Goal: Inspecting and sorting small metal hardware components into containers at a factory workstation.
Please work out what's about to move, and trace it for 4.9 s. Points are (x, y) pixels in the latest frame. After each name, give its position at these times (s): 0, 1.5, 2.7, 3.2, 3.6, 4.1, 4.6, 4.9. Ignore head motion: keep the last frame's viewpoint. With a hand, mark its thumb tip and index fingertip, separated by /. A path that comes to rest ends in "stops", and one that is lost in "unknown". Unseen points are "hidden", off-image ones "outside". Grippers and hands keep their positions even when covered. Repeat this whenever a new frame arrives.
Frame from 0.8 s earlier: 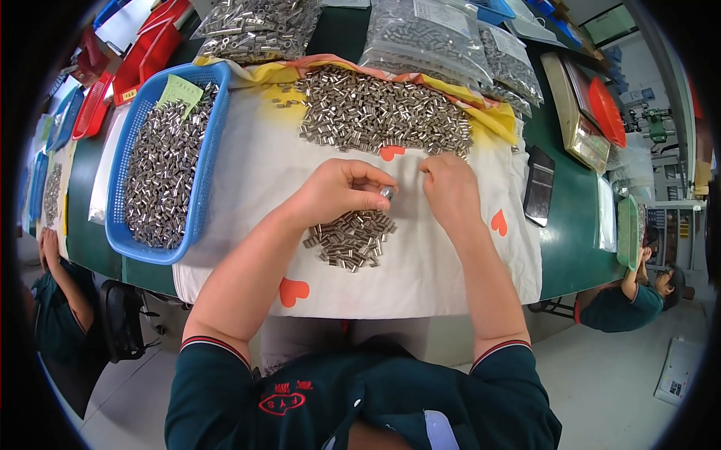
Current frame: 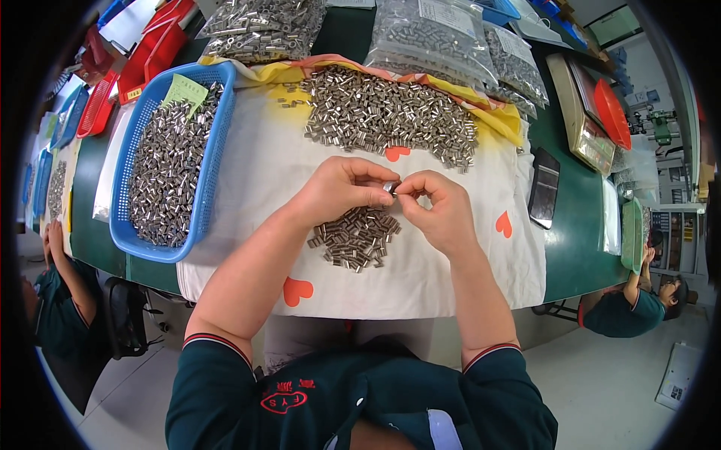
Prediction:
round metal ring gauge: (389, 188) (391, 204) (285, 187) (308, 183) (319, 188) (317, 187) (308, 188) (306, 188)
handful of small metal sleeves: (360, 241) (360, 241) (339, 250) (356, 247) (373, 256) (376, 258) (373, 241) (404, 218)
left hand: (387, 197)/(394, 178) (382, 203)/(394, 187) (302, 194)/(296, 178) (317, 189)/(312, 175) (323, 192)/(317, 182) (321, 191)/(317, 181) (307, 201)/(302, 189) (290, 229)/(287, 215)
right hand: (403, 198)/(402, 191) (409, 182)/(408, 180) (341, 269)/(338, 232) (353, 265)/(352, 236) (365, 266)/(364, 249) (362, 264)/(369, 257) (355, 246)/(374, 244) (377, 206)/(389, 220)

